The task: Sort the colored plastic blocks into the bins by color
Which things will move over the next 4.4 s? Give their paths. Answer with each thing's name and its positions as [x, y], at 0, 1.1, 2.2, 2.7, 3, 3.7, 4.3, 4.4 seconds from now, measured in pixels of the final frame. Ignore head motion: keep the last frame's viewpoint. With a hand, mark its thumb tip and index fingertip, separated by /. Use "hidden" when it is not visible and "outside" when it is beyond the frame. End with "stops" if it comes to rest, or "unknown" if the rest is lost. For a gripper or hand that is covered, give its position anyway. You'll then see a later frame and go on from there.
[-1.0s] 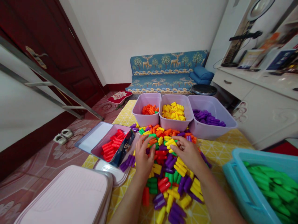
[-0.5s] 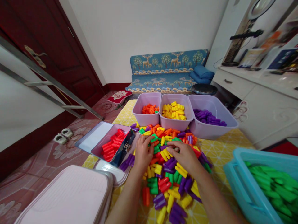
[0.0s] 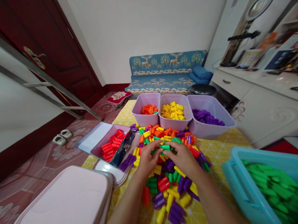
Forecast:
green plastic block: [165, 147] [173, 149] [295, 152] hidden hidden hidden hidden hidden
green plastic block: hidden hidden [175, 151] [175, 151] [172, 150] [161, 152] [161, 145] [161, 145]
yellow plastic block: hidden hidden [182, 152] [182, 152] [178, 148] [176, 155] hidden hidden
red plastic block: hidden hidden hidden hidden hidden [172, 146] [177, 148] [178, 149]
left hand: [162, 149]/[163, 142] [162, 162]/[169, 148] [157, 148]/[161, 147] [154, 148]/[157, 145] [156, 149]/[159, 145] [157, 148]/[159, 146] [167, 161]/[165, 156] [170, 167]/[167, 156]
right hand: [165, 152]/[162, 147] [179, 148]/[172, 136] outside/[278, 142] [188, 138]/[187, 135] [180, 150]/[176, 146] [177, 156]/[173, 152] [181, 147]/[179, 142] [181, 150]/[179, 143]

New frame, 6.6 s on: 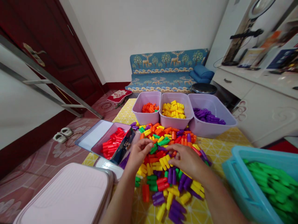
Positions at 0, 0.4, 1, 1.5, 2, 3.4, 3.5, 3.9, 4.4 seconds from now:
red plastic block: [157, 156] [157, 156] [160, 156] [161, 156] [128, 134] hidden hidden hidden hidden
green plastic block: hidden hidden hidden hidden [156, 147] [156, 147] [156, 147] [163, 148] [245, 133]
left hand: [153, 144]/[153, 143] [157, 147]/[158, 145] [162, 161]/[164, 152] [160, 159]/[163, 155] [131, 136]/[132, 134] [153, 152]/[159, 142] [154, 152]/[159, 141] [157, 154]/[163, 145] [158, 152]/[160, 143]
right hand: [170, 160]/[165, 150] [176, 160]/[171, 157] [170, 152]/[167, 149] [166, 157]/[165, 156] [168, 146]/[167, 142] [166, 152]/[163, 147] [166, 151]/[163, 143] [169, 152]/[164, 145] [232, 137]/[239, 134]

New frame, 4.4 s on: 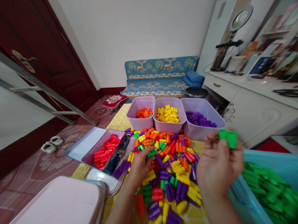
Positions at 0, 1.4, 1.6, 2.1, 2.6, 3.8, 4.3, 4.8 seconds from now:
green plastic block: [152, 154] [211, 129] [265, 143] hidden hidden hidden hidden hidden
purple plastic block: hidden hidden hidden [158, 160] [156, 152] [191, 126] hidden hidden
left hand: [152, 158]/[155, 149] [159, 160]/[159, 158] [159, 161]/[159, 156] [157, 166]/[162, 157] [152, 151]/[153, 147] [150, 152]/[152, 147] [155, 163]/[158, 155] [157, 156]/[156, 152]
right hand: [220, 141]/[226, 137] [207, 134]/[206, 130] [255, 143]/[247, 139] [207, 136]/[202, 128] [171, 144]/[168, 140] [191, 135]/[192, 129] [166, 162]/[161, 154] [161, 158]/[159, 156]

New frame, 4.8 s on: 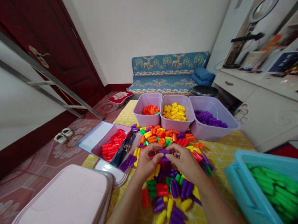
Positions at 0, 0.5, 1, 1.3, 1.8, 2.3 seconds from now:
purple plastic block: [165, 154] [166, 149] [178, 144] [229, 121] hidden hidden
red plastic block: hidden hidden hidden [173, 148] [173, 148] [165, 147]
left hand: [164, 153]/[162, 149] [164, 152]/[163, 148] [170, 160]/[169, 156] [172, 163]/[172, 156] [162, 153]/[160, 140] [164, 157]/[163, 141]
right hand: [167, 155]/[166, 153] [166, 153]/[165, 150] [181, 144]/[178, 137] [206, 134]/[225, 120] [181, 148]/[180, 137] [173, 155]/[167, 141]

